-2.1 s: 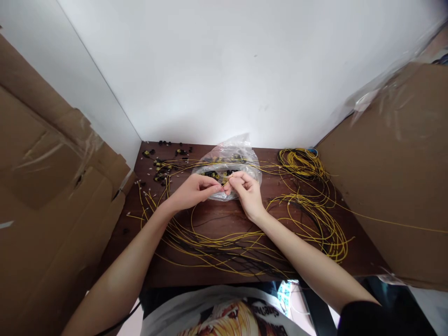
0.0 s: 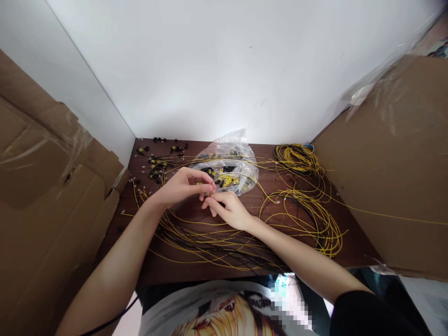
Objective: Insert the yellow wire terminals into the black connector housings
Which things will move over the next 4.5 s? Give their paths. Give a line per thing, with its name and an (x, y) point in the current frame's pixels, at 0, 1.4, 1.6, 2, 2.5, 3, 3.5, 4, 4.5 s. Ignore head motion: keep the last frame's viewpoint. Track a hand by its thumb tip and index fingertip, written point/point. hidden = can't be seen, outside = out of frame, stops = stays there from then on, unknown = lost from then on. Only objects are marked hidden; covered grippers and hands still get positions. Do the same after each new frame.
yellow wire: (212, 193) (197, 197) (211, 192) (208, 194) (205, 193) (209, 190) (199, 183) (205, 183) (210, 175)
black wire: hidden hidden hidden hidden hidden hidden (192, 144) (196, 133) (194, 134)
left hand: (216, 189)/(215, 191) (215, 175)/(220, 181) (215, 177)/(225, 190) (213, 173)/(209, 189) (209, 176)/(210, 185) (211, 179)/(203, 191) (181, 146)/(182, 164) (175, 141)/(171, 163) (167, 141)/(164, 160)
right hand: (207, 200)/(203, 211) (207, 206)/(210, 213) (209, 203)/(209, 212) (210, 202)/(211, 212) (210, 202)/(214, 211) (213, 198)/(214, 206) (212, 198)/(214, 208) (217, 187)/(215, 196) (229, 177)/(228, 178)

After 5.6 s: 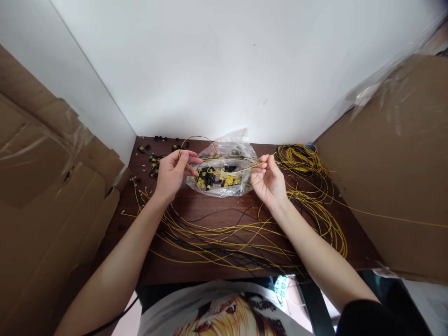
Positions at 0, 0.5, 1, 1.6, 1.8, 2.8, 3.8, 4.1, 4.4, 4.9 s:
yellow wire: (242, 170) (227, 215) stops
black wire: (199, 137) (215, 168) (210, 168) (208, 166) (208, 167) (210, 168) (218, 177) (217, 191) (217, 201) hidden
left hand: (192, 151)/(197, 158) (212, 171)/(213, 171) (223, 182)/(222, 180) (222, 180)/(221, 176) (222, 180)/(221, 179) (223, 181)/(221, 180) (223, 180)/(221, 182) (214, 172)/(213, 173) (199, 168)/(194, 146) (212, 181)/(214, 180)
right hand: (268, 154)/(257, 159) (233, 177)/(229, 176) (224, 186)/(221, 189) (224, 187)/(223, 194) (223, 187)/(220, 189) (223, 186)/(223, 188) (226, 184)/(225, 186) stops

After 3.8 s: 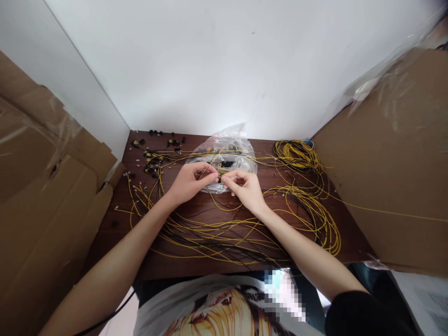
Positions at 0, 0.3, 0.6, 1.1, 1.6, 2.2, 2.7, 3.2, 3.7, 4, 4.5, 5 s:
black wire: (214, 173) (213, 187) (213, 196) hidden hidden hidden hidden hidden hidden hidden hidden (222, 207)
black connector housing: hidden hidden hidden hidden (212, 176) (216, 174) (219, 177) stops
left hand: (219, 175)/(217, 177) (210, 168)/(209, 168) (194, 163)/(190, 140) (208, 177)/(210, 176) (212, 182)/(214, 180) (216, 176)/(218, 171) (217, 176)/(220, 175) (219, 179)/(223, 177) stops

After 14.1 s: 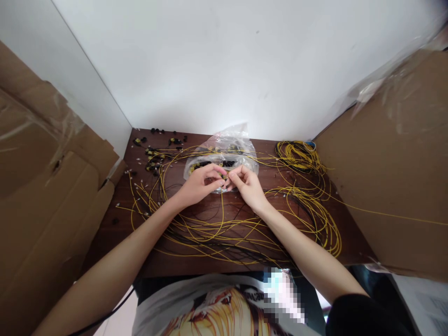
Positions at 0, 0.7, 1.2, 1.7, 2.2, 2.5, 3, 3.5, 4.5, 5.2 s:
yellow wire: (223, 210) (224, 210) (220, 211) (220, 211) (219, 211) (217, 210) (216, 210) (212, 209) (209, 207) (208, 207)
left hand: (226, 182)/(226, 177) (227, 182)/(226, 180) (225, 182)/(225, 182) (226, 182)/(225, 183) (225, 182)/(225, 183) (226, 182)/(225, 183) (225, 182)/(225, 183) (226, 182)/(225, 184) (225, 179)/(226, 189) (225, 179)/(226, 188)

